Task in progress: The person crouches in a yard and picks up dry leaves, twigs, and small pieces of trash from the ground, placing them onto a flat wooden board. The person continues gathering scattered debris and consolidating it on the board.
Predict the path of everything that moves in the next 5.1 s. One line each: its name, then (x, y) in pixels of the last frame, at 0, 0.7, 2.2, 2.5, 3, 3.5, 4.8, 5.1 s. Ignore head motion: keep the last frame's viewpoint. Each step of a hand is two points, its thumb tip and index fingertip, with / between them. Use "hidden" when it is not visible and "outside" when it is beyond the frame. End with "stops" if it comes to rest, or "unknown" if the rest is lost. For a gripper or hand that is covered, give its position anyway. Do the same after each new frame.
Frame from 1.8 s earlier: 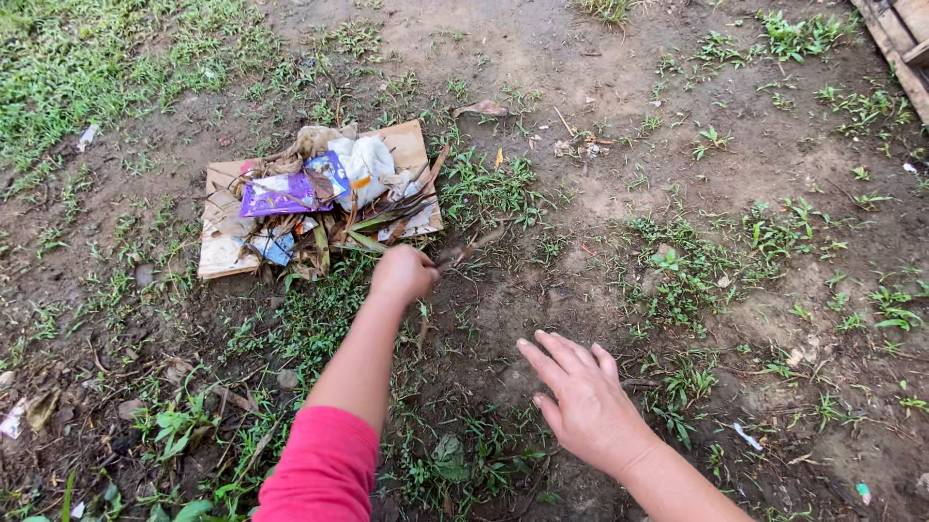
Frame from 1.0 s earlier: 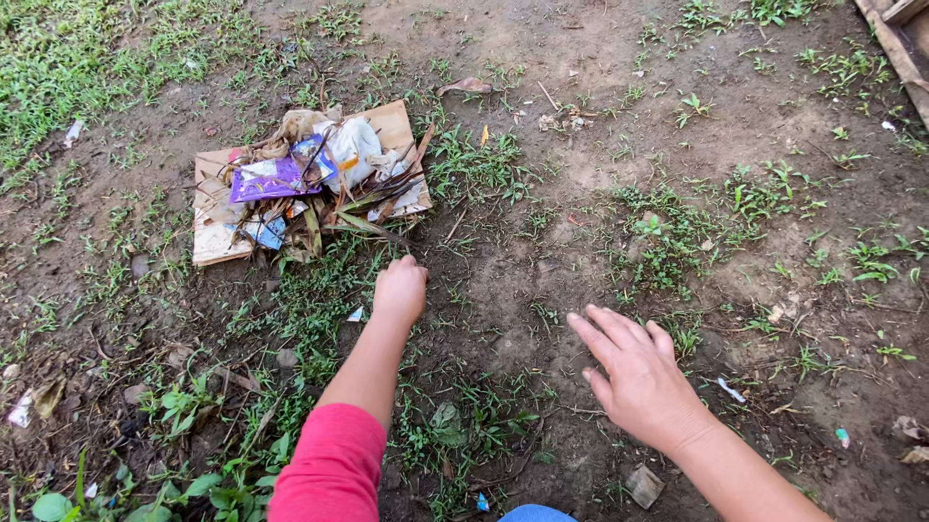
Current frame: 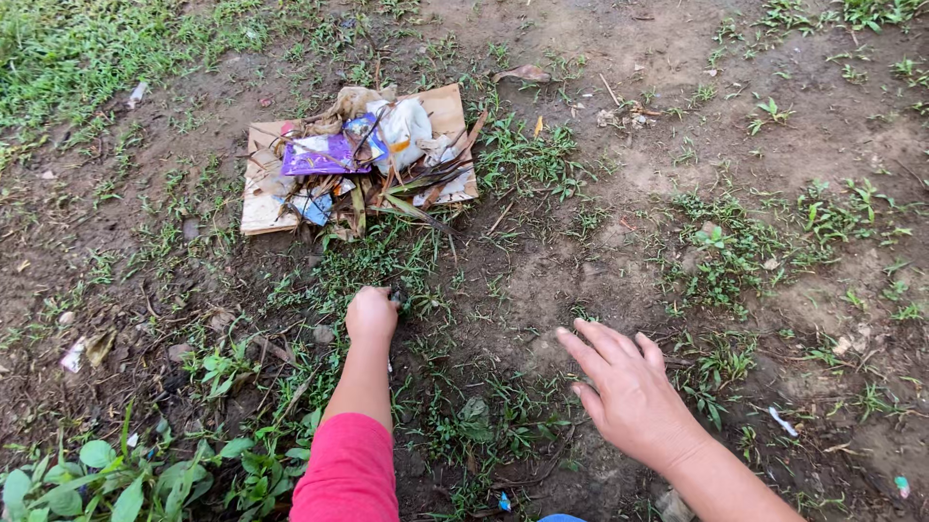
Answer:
crumpled white scrap with twig: hidden (395, 367) (395, 367) (395, 367) (395, 367) (395, 367) (380, 360) (379, 359)
left hand: (394, 304)/(389, 293) (396, 235)/(378, 233) (656, 481)/(658, 462) (653, 464)/(652, 456) (625, 415)/(622, 412) (517, 372)/(514, 368) (379, 372)/(371, 369) (379, 368)/(365, 341)
right hand: (579, 390)/(561, 327) (599, 399)/(583, 334) (816, 460)/(821, 391) (814, 464)/(817, 393) (785, 454)/(784, 386) (739, 439)/(733, 374) (568, 432)/(548, 373) (563, 432)/(543, 373)

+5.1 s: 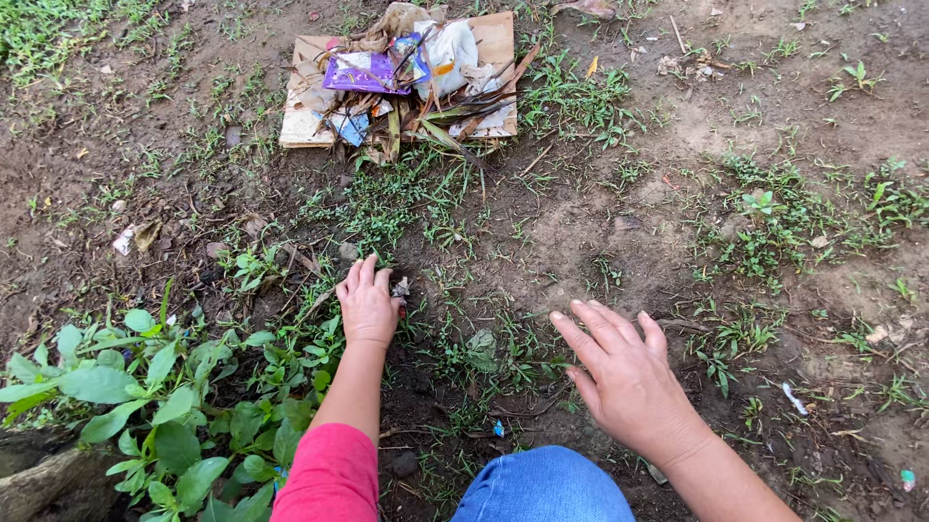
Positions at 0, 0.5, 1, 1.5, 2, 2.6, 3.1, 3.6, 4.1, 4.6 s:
crumpled white scrap with twig: (399, 290) (403, 290) (400, 288) (416, 244) hidden hidden hidden hidden hidden hidden
left hand: (399, 301)/(388, 274) (407, 300)/(399, 283) (404, 295)/(399, 291) (417, 252)/(409, 240) (431, 110)/(422, 87) (419, 121)/(412, 117) (446, 143)/(447, 140) (485, 96)/(469, 32) (483, 173)/(459, 119) (508, 181)/(463, 144)
right hand: (571, 374)/(558, 314) (564, 372)/(545, 310) (559, 372)/(539, 309) (553, 369)/(531, 307) (542, 362)/(518, 302) (526, 272)/(502, 211) (533, 187)/(498, 111) (558, 113)/(508, 39) (550, 102)/(503, 41) (539, 131)/(490, 88)

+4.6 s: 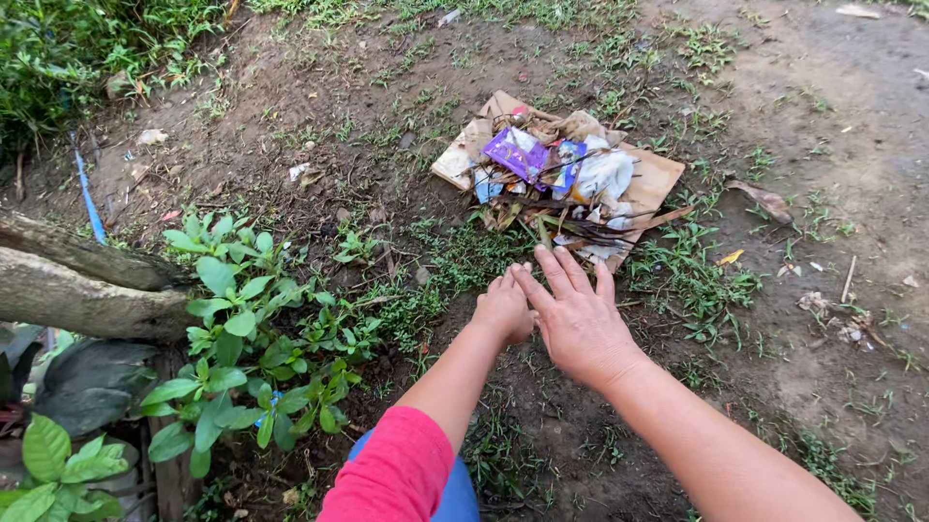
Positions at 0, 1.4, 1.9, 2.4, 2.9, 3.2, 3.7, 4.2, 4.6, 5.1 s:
flat brown dry leaf strip: (389, 264) (389, 264) (403, 250) (501, 358) (502, 306) (548, 253) hidden hidden hidden hidden
left hand: (534, 317)/(522, 265) (381, 253)/(373, 255) (404, 261)/(406, 257) (500, 340)/(504, 337) (491, 325)/(496, 304) (469, 303)/(463, 264) (447, 280)/(448, 266) (445, 283)/(444, 270) (447, 298)/(445, 281) (456, 356)/(454, 357)
right hand: (541, 318)/(518, 267) (512, 324)/(487, 265) (508, 323)/(481, 265) (509, 336)/(483, 304) (508, 324)/(504, 310) (560, 262)/(561, 241) (515, 275)/(516, 261) (506, 304)/(507, 301) (478, 316)/(464, 297) (492, 319)/(476, 289)

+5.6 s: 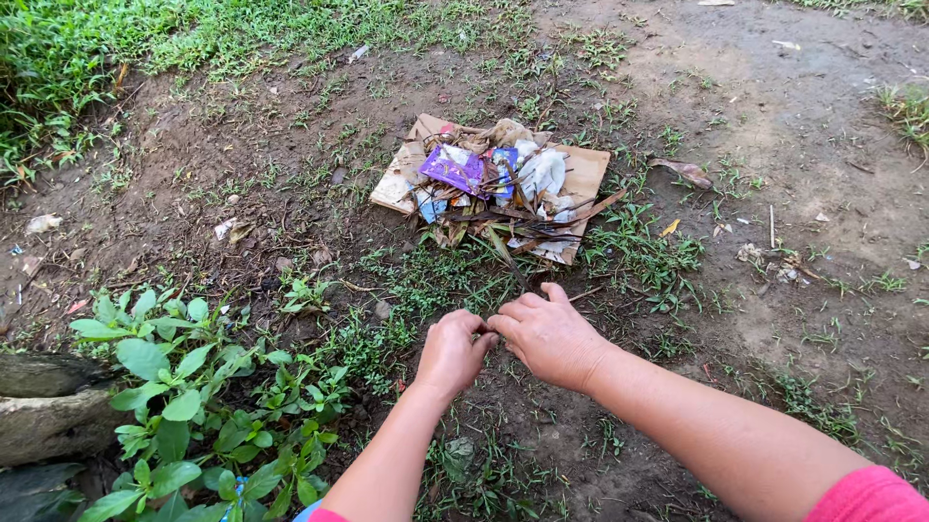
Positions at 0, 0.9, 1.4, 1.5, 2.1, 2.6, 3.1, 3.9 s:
left hand: (492, 341)/(482, 336) (478, 321)/(454, 277) (457, 315)/(442, 293) (452, 313)/(443, 308) (473, 300)/(449, 257) (533, 251)/(493, 200) (551, 225)/(516, 171) (549, 231)/(513, 175)
right hand: (510, 347)/(495, 325) (552, 268)/(536, 223) (526, 312)/(519, 258) (529, 309)/(527, 278) (547, 294)/(537, 242) (545, 269)/(559, 196) (580, 240)/(604, 169) (559, 259)/(577, 190)

